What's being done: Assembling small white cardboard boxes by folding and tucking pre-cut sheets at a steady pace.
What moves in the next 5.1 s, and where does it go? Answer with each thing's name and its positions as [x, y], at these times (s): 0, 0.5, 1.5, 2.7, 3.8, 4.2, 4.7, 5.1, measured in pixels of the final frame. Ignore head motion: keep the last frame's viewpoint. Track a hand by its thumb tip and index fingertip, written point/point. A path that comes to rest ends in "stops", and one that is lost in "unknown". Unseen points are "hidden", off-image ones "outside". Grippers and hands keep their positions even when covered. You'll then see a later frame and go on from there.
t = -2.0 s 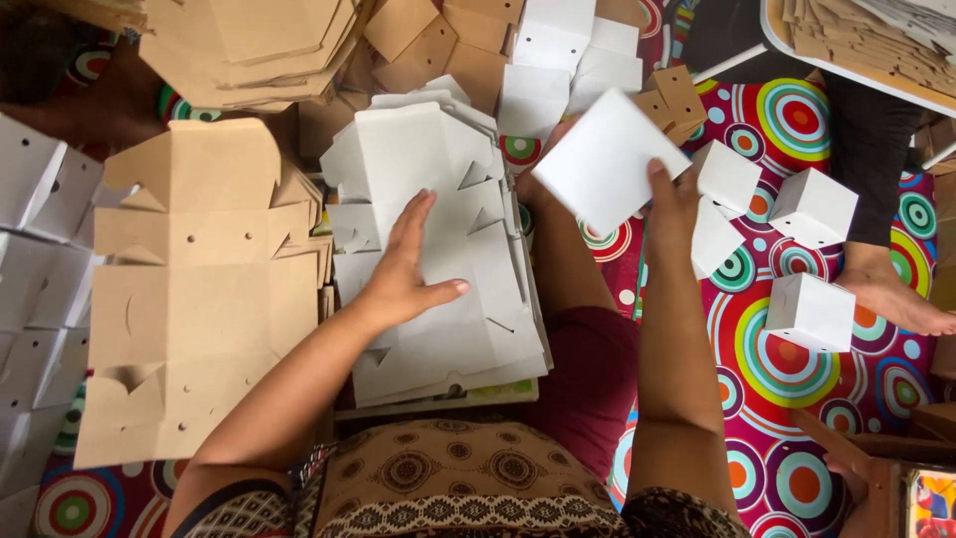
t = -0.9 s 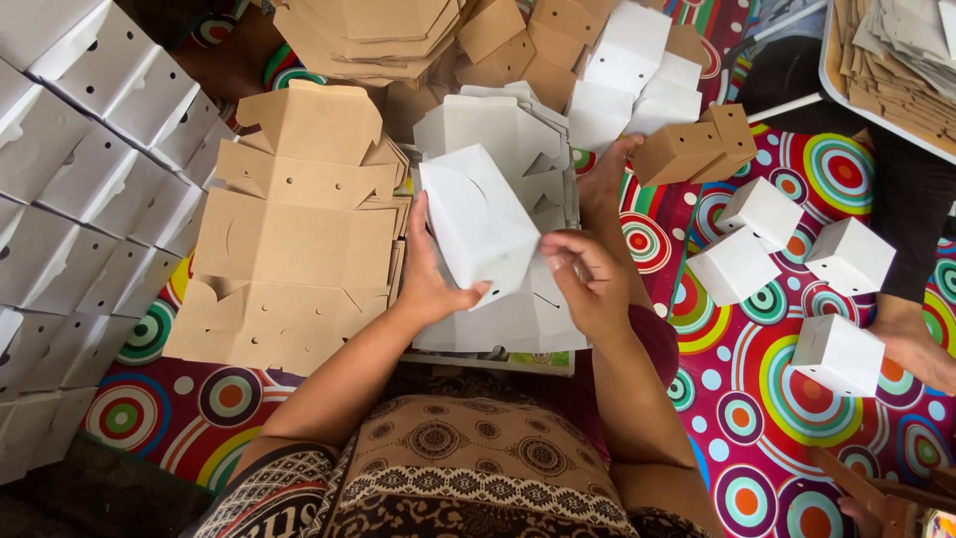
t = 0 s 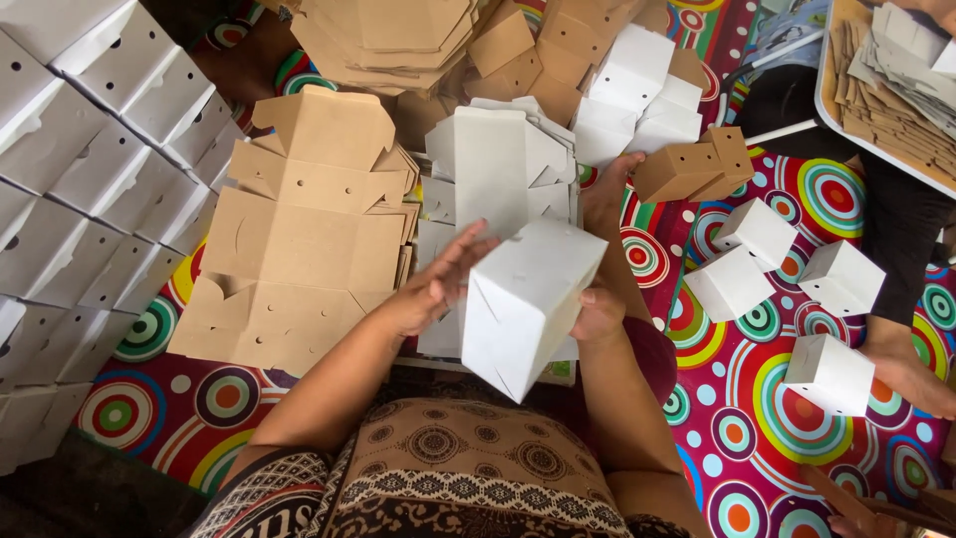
white cardboard box: [530, 303] [502, 327] [530, 283] [506, 252] [475, 204] [515, 171] [509, 206] [561, 228]
left hand: [431, 283]/[480, 219] [476, 302]/[485, 243] [466, 319]/[452, 232] [431, 238]/[459, 240] [480, 281]/[404, 229] [493, 276]/[495, 238] [488, 246]/[492, 247] [460, 191]/[456, 198]
right hand: [578, 285]/[576, 248] [554, 335]/[520, 259] [580, 293]/[570, 299] [582, 254]/[596, 233] [549, 264]/[550, 250] [516, 250]/[513, 253] [560, 249]/[556, 246] [597, 315]/[590, 322]

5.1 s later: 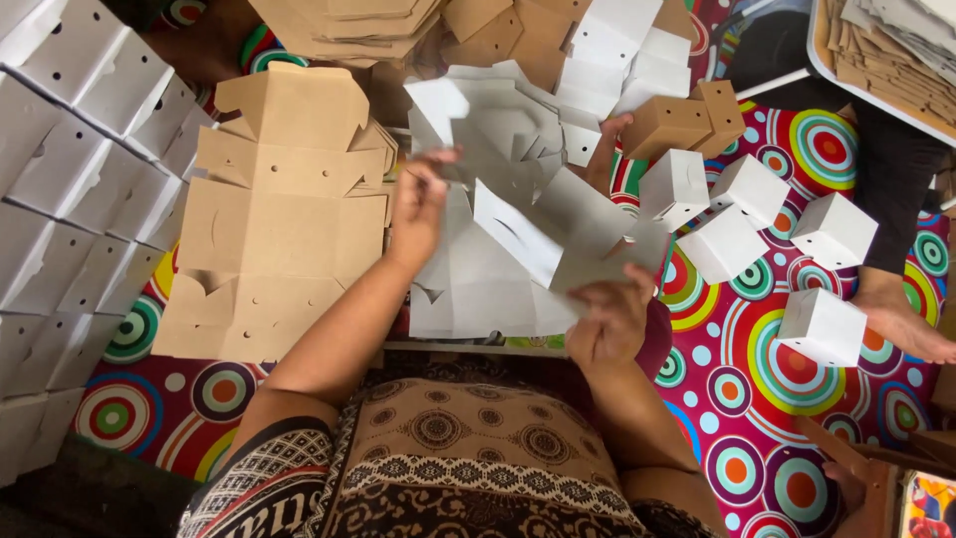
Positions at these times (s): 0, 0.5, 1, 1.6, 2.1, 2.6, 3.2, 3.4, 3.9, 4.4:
white cardboard box: [545, 217] [523, 225] [473, 306] stops
white cardboard box: [674, 188] [674, 188] [692, 176] [615, 132] [459, 224] [467, 239] [466, 228] [460, 225] [467, 208] [445, 194]
left hand: [442, 181]/[438, 188] [426, 164]/[420, 148] [471, 297]/[468, 232] [529, 281]/[471, 157] [471, 291]/[412, 178] [472, 287]/[442, 211] [439, 227]/[415, 201] [426, 220]/[410, 203] [390, 206]/[422, 213] [371, 207]/[406, 209]
right hand: [589, 302]/[581, 309] [458, 341]/[446, 338] [650, 199]/[703, 181] [678, 166]/[653, 154] [496, 292]/[513, 239] [532, 252]/[526, 235] [509, 274]/[519, 260] [514, 267]/[519, 274] [505, 259]/[513, 265] [513, 256]/[523, 253]

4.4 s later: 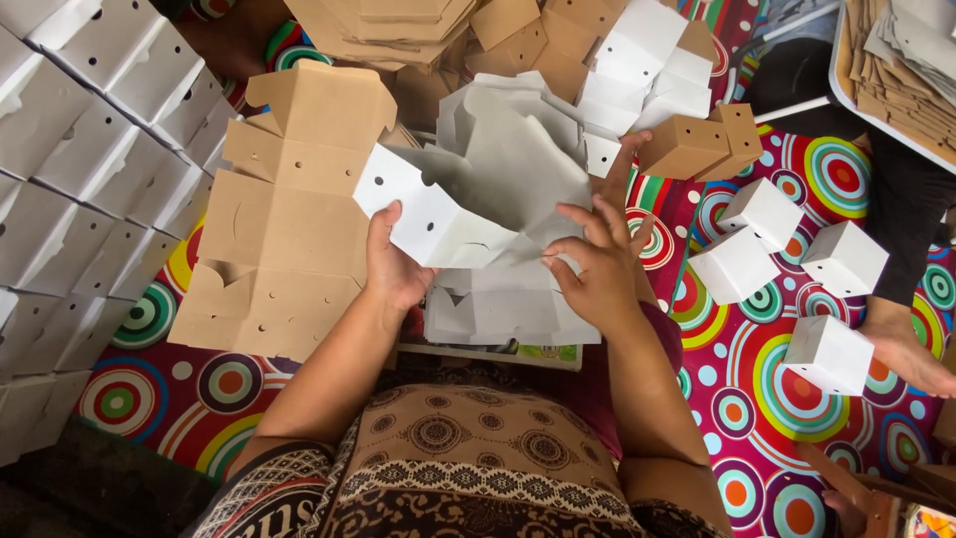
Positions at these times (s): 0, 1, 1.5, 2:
white cardboard box: [475, 191] [504, 176] [498, 189] [502, 192]
left hand: [397, 201]/[429, 204] [512, 293]/[477, 237] [493, 243]/[494, 245] [485, 236]/[490, 234]
right hand: [535, 257]/[546, 254] [512, 229]/[511, 227] [541, 250]/[541, 251] [561, 253]/[570, 246]

